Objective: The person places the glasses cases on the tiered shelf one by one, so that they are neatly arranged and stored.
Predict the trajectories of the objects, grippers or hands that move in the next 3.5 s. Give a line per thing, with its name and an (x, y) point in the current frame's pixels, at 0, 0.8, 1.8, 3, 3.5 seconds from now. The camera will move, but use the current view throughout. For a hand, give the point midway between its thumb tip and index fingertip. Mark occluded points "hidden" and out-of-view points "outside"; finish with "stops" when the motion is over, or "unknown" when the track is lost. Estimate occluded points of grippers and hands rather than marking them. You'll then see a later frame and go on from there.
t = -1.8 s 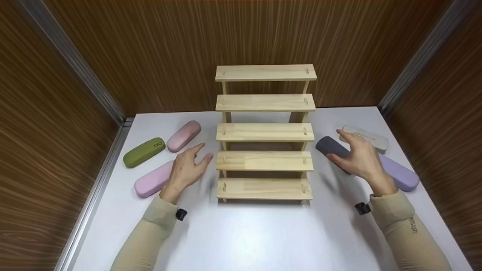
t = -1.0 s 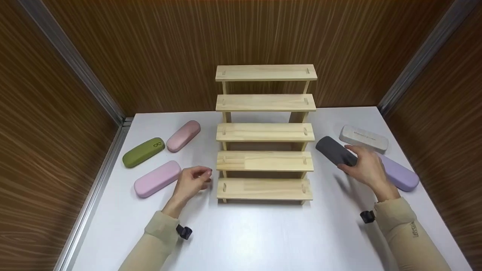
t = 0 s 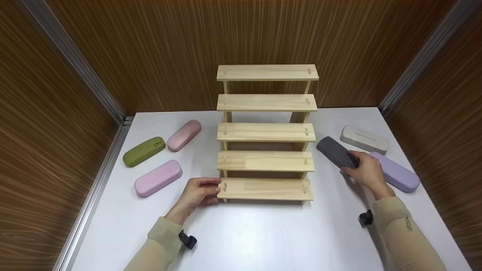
dark gray glasses case: (337, 153) (337, 152) (345, 145) (355, 110) (341, 97)
right hand: (349, 158) (348, 158) (357, 150) (370, 116) (356, 102)

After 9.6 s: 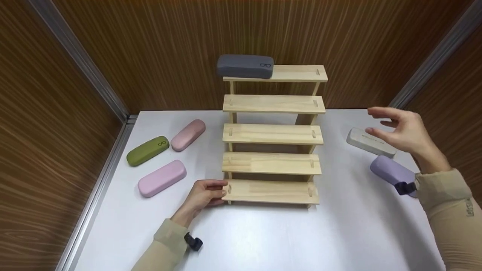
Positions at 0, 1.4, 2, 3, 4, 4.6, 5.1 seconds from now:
lavender glasses case: (396, 176) (398, 175) (398, 174) (395, 172) (385, 142) (376, 121) (363, 101)
right hand: (371, 120) (407, 173) (407, 178) (405, 175) (396, 145) (388, 124) (376, 105)

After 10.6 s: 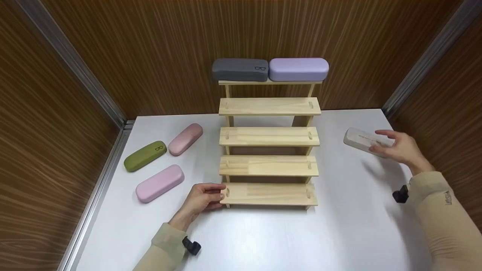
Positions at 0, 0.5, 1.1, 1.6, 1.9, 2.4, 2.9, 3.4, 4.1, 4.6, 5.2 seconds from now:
off-white glasses case: (368, 142) (367, 142) (366, 142) (365, 142) (364, 142) (364, 143) (363, 140) (368, 134) (368, 124) (365, 113) (340, 103)
right hand: (377, 139) (375, 143) (373, 144) (376, 145) (376, 145) (375, 146) (375, 143) (380, 138) (382, 128) (379, 118) (354, 106)

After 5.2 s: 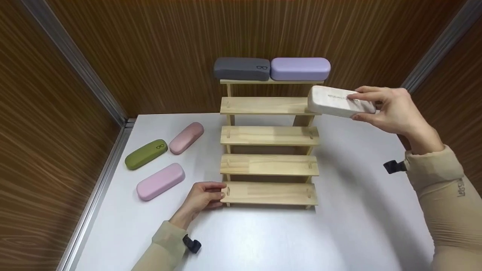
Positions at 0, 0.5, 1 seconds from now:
off-white glasses case: (341, 102) (318, 100) (302, 102)
right hand: (355, 106) (331, 103) (315, 103)

